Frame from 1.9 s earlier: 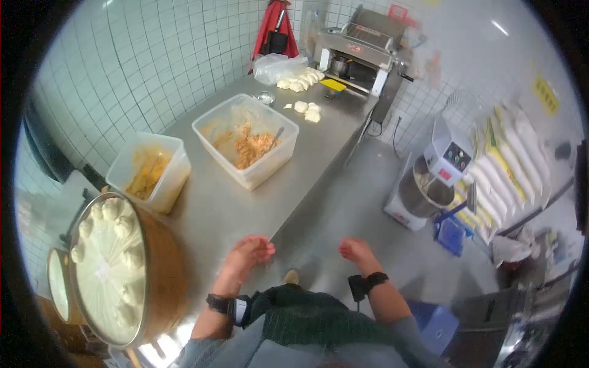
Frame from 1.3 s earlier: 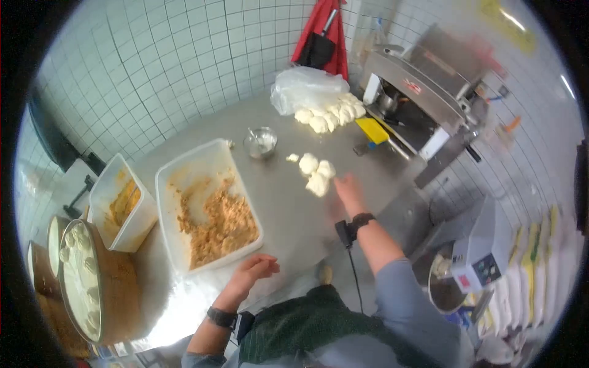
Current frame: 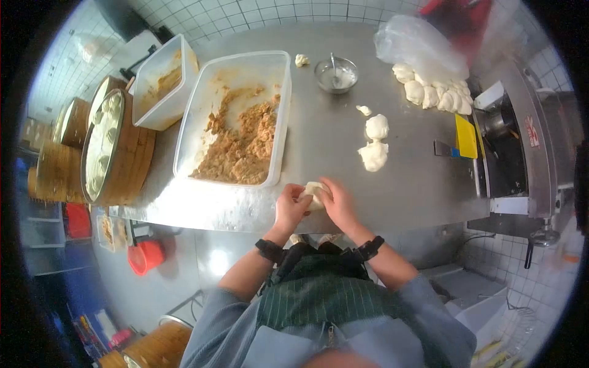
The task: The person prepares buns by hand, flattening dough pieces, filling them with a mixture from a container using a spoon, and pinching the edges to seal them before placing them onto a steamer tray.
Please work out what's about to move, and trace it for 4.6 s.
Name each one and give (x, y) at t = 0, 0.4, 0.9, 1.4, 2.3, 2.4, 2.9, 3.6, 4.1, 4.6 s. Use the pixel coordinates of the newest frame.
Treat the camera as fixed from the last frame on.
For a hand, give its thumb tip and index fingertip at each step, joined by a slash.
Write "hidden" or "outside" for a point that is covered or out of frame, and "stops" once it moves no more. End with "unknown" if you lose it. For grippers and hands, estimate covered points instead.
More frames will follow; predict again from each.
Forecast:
white dough piece: (314, 195) (307, 192) (306, 197) (208, 230) (171, 166) (177, 163) (176, 160) (200, 140) (176, 151) (173, 152)
metal spoon: hidden hidden hidden hidden hidden hidden (191, 155) (170, 141) (180, 148) (190, 154)
left hand: (310, 194)/(303, 188) (300, 190)/(303, 192) (283, 202)/(286, 202) (180, 205)/(214, 202) (156, 152)/(168, 146) (162, 152)/(172, 146) (161, 149)/(172, 142) (191, 133)/(194, 126) (170, 148)/(165, 137) (165, 149)/(164, 138)
right hand: (320, 194)/(320, 181) (312, 208)/(309, 187) (311, 193)/(315, 186) (225, 170)/(226, 157) (252, 140)/(259, 141) (244, 143)/(252, 145) (220, 157)/(226, 163) (206, 153)/(210, 151) (234, 147)/(242, 147) (230, 158)/(233, 166)

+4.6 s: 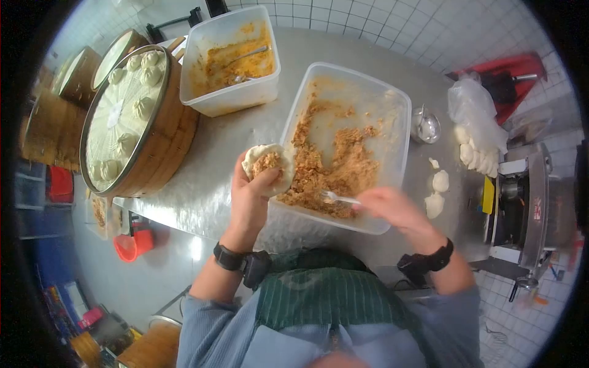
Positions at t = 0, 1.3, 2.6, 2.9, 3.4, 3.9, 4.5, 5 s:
white dough piece: (269, 168) (339, 206) (335, 214) (334, 213) (334, 203) (336, 201) (336, 202) (329, 205)
left hand: (274, 168)/(265, 148) (339, 196)/(343, 181) (339, 214)/(347, 192) (337, 204)/(342, 193) (327, 194)/(335, 180) (328, 197)/(336, 178) (332, 204)/(339, 187) (312, 161)/(338, 188)
right hand: (361, 201)/(356, 208) (357, 205)/(357, 189) (346, 208)/(348, 195) (348, 211)/(348, 199) (350, 203)/(351, 192) (353, 196)/(354, 186) (350, 195)/(353, 184) (346, 200)/(347, 186)

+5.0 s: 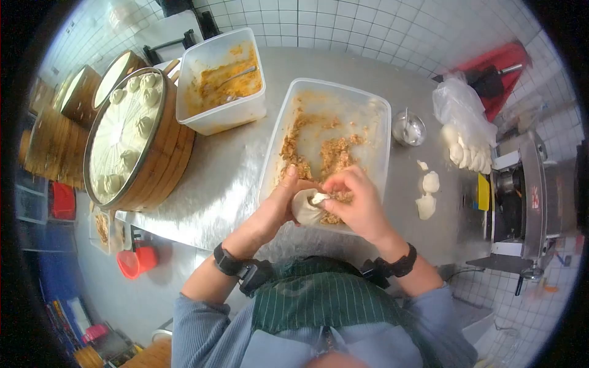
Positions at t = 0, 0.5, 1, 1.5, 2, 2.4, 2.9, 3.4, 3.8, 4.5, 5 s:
white dough piece: (308, 206) (308, 201) (308, 210) (309, 225) (254, 259) (150, 253) (102, 240) (89, 174) stops
white dough piece: (425, 206) (425, 206) (425, 206) (425, 206) (425, 206) (425, 206) (425, 206) (425, 206) (425, 206) (425, 206) (444, 230)
left hand: (291, 167)/(320, 192) (292, 161)/(321, 187) (295, 163)/(324, 188) (304, 178)/(325, 215) (238, 210)/(271, 239) (138, 218)/(159, 231) (89, 222)/(100, 211) (102, 255)/(110, 243) (112, 255)/(121, 246) (266, 251)/(272, 258) (402, 234)/(396, 220)
right hand: (325, 201)/(325, 188) (323, 206)/(325, 192) (322, 207)/(320, 199) (326, 220)/(321, 213) (254, 255)/(251, 247) (135, 249)/(133, 245) (99, 254)/(86, 238) (89, 184)/(85, 175) (73, 162)/(71, 145) (443, 204)/(452, 206) (418, 220)/(424, 213)

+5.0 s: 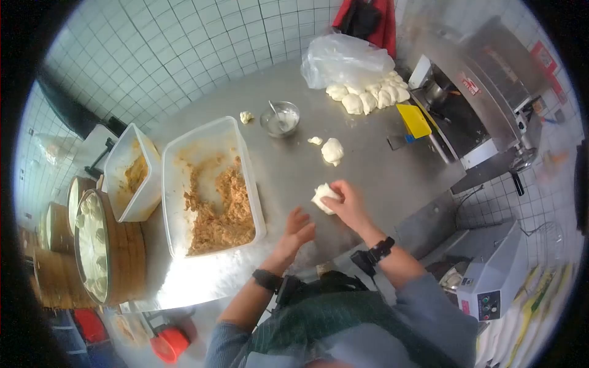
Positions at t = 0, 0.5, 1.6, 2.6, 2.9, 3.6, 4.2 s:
white dough piece: (325, 198) (333, 205) (325, 219) (121, 255) (116, 242) (137, 233) (145, 239)
metal spoon: hidden hidden hidden (214, 182) (209, 190) (195, 213) hidden
left hand: (310, 221)/(304, 210) (324, 214)/(320, 212) (302, 213)/(301, 212) (150, 246)/(155, 236) (162, 234)/(162, 225) (150, 223)/(160, 216) (176, 231)/(168, 219)
right hand: (324, 198)/(330, 186) (332, 209)/(333, 193) (327, 215)/(326, 209) (214, 192)/(217, 191) (224, 186)/(225, 184) (186, 213)/(194, 214) (233, 217)/(234, 214)

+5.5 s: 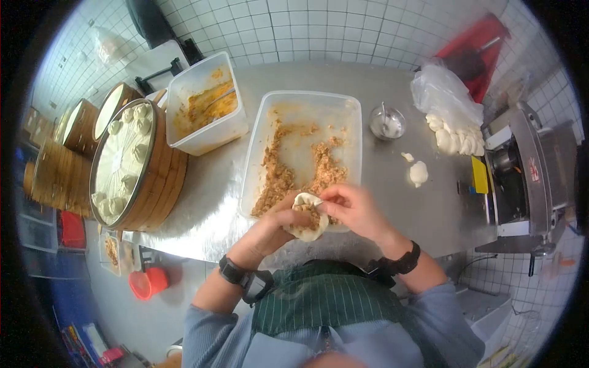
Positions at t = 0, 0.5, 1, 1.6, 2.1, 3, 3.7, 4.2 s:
white dough piece: (308, 216) (305, 218) (302, 217) (299, 221) (301, 211) (296, 204) (293, 211) (289, 221)
left hand: (311, 214)/(318, 199) (312, 216)/(314, 199) (309, 218)/(312, 202) (303, 214)/(313, 204) (303, 212)/(310, 194) (295, 202)/(300, 188) (298, 214)/(305, 201) (277, 178)/(299, 211)
right hand: (319, 208)/(320, 203) (316, 209)/(319, 204) (309, 211)/(310, 200) (309, 213)/(312, 203) (313, 204)/(315, 195) (309, 200)/(307, 187) (300, 209)/(298, 198) (303, 214)/(300, 204)

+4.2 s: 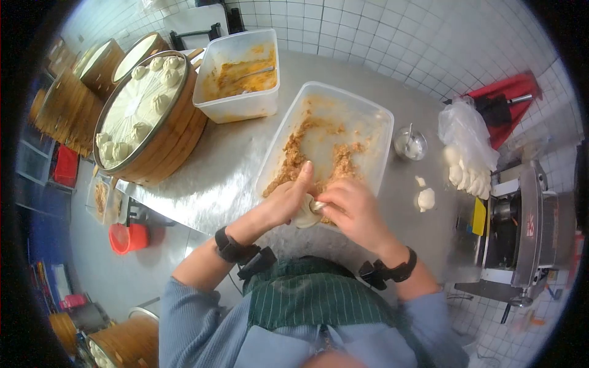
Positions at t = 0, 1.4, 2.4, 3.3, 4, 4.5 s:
white dough piece: (307, 211) (210, 213) (115, 120) hidden hidden hidden
white dough piece: (425, 199) (425, 199) (425, 199) (425, 199) (427, 215) (412, 233)
left hand: (308, 166)/(316, 204) (170, 171)/(204, 192) (112, 233)/(125, 228) (251, 230)/(255, 237) (405, 228)/(396, 214) (399, 232)/(390, 228)
right hand: (325, 207)/(325, 197) (184, 214)/(174, 202) (102, 133)/(101, 121) (444, 207)/(447, 210) (415, 217)/(419, 209) (407, 229)/(411, 216)

